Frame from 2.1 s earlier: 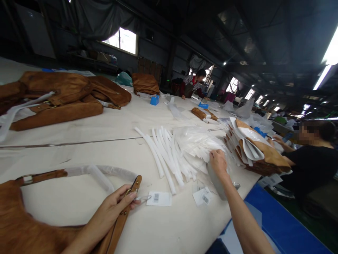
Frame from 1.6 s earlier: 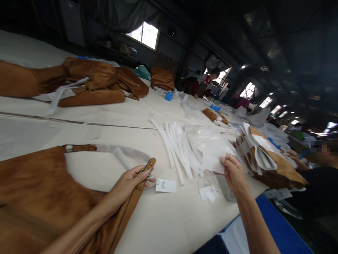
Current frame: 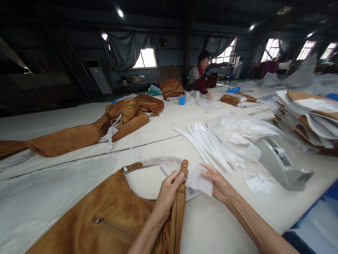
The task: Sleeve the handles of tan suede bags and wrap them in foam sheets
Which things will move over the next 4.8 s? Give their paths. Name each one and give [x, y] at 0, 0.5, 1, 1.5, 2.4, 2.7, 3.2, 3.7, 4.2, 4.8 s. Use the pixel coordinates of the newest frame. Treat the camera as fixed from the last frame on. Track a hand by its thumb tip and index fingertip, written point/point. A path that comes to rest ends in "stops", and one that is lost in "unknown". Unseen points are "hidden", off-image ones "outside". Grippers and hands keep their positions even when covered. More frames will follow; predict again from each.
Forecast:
tan suede shoulder bag: [108, 219] [105, 225] outside outside [107, 234] [108, 240] [101, 240] [103, 238] [107, 229] [111, 224]
small white foam sheet: [199, 179] [196, 179] [190, 183] [183, 179] [183, 177] [185, 178] [181, 177] [175, 176] [174, 177] [180, 179]
left hand: [184, 175]/[188, 173] [186, 177]/[191, 174] [180, 169]/[185, 170] [179, 173]/[173, 173] [187, 167]/[183, 168] [184, 167]/[181, 172] [184, 174]/[178, 171] [183, 175]/[179, 173] [181, 177]/[183, 172] [182, 176]/[185, 177]
right hand: [201, 173]/[197, 168] [195, 170]/[199, 167] [191, 173]/[188, 169] [189, 175]/[183, 171] [186, 174]/[184, 170] [188, 173]/[194, 173] [197, 172]/[193, 171] [183, 173]/[184, 178] [183, 172]/[184, 180] [182, 175]/[184, 181]

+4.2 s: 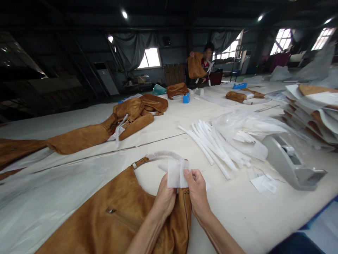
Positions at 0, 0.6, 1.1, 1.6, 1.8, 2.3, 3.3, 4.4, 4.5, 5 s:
tan suede shoulder bag: [116, 219] [120, 215] [106, 228] [104, 230] [107, 228] [126, 209] [160, 189] [124, 217] [123, 219] [124, 215]
small white foam sheet: [178, 174] [184, 176] [181, 180] [187, 181] [191, 182] [206, 182] [205, 182] [202, 185] stops
piece of clear tape: hidden hidden hidden hidden hidden hidden hidden [315, 194] [289, 189] [205, 184]
left hand: [184, 174]/[186, 169] [185, 172]/[189, 174] [182, 173]/[187, 178] [185, 173]/[190, 180] [190, 175]/[195, 176] [205, 179]/[204, 186] [207, 181]/[205, 184] [204, 183]/[205, 192] stops
right hand: [187, 169]/[188, 177] [186, 172]/[188, 178] [188, 177]/[186, 183] unknown

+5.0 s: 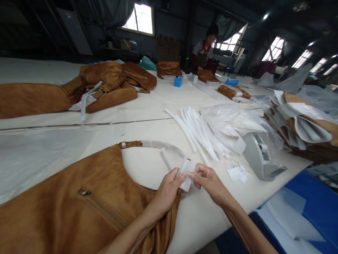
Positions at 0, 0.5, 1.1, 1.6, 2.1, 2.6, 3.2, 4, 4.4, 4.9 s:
tan suede shoulder bag: [79, 208] [90, 198] [98, 192] [93, 194] [84, 210] [79, 218] [78, 220] [88, 229] [93, 216] [124, 224]
small white foam sheet: [186, 174] [186, 174] [182, 175] [186, 177] [187, 180] [189, 180] [188, 176] [191, 177] [189, 171] hidden
left hand: [187, 173]/[186, 182] [186, 172]/[186, 181] [181, 170]/[186, 178] [189, 174]/[191, 170] [192, 177]/[185, 162] [189, 183]/[190, 178] [185, 181]/[187, 189] [142, 146]/[142, 148] [125, 141]/[120, 147] [145, 157]/[134, 161]
right hand: [190, 174]/[197, 180] [191, 176]/[196, 181] [187, 174]/[186, 180] [182, 174]/[186, 174] [195, 175]/[186, 179] [190, 174]/[185, 164] [187, 172]/[183, 167] [194, 173]/[189, 170] [182, 174]/[185, 167] unknown

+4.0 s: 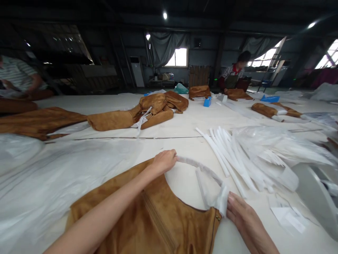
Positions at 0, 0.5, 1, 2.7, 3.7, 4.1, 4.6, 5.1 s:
tan suede shoulder bag: [140, 219] [143, 209] [166, 223] hidden [186, 208] [160, 234] [153, 239] [147, 245]
small white foam sheet: [223, 200] [222, 192] hidden hidden [229, 182] [225, 183] [219, 185] [216, 185]
small white foam sheet: hidden hidden hidden hidden [303, 186] [208, 191] [184, 186] [177, 178]
left hand: [178, 159]/[177, 160] [167, 152]/[162, 157] [183, 169]/[174, 170] unknown
right hand: [228, 196]/[221, 191] [214, 193]/[217, 188] unknown

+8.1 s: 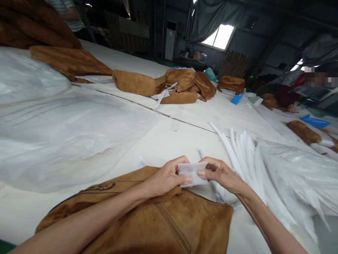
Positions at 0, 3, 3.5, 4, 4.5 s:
tan suede shoulder bag: [148, 219] hidden [154, 216] [154, 218] [158, 215]
piece of clear tape: hidden outside [202, 181] [196, 176] hidden
right hand: [200, 174]/[198, 173] outside [206, 184]/[205, 194] [199, 178]/[199, 191] [194, 177]/[194, 182]

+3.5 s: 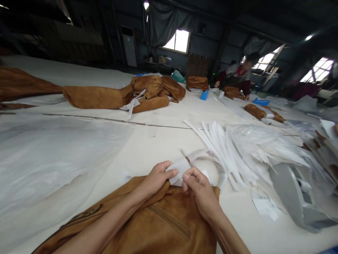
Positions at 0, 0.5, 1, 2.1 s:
tan suede shoulder bag: [145, 222] [146, 223] [149, 219] [157, 210]
right hand: [186, 174]/[188, 183] [181, 172]/[184, 184] [176, 173]/[178, 177] [181, 163]/[182, 167]

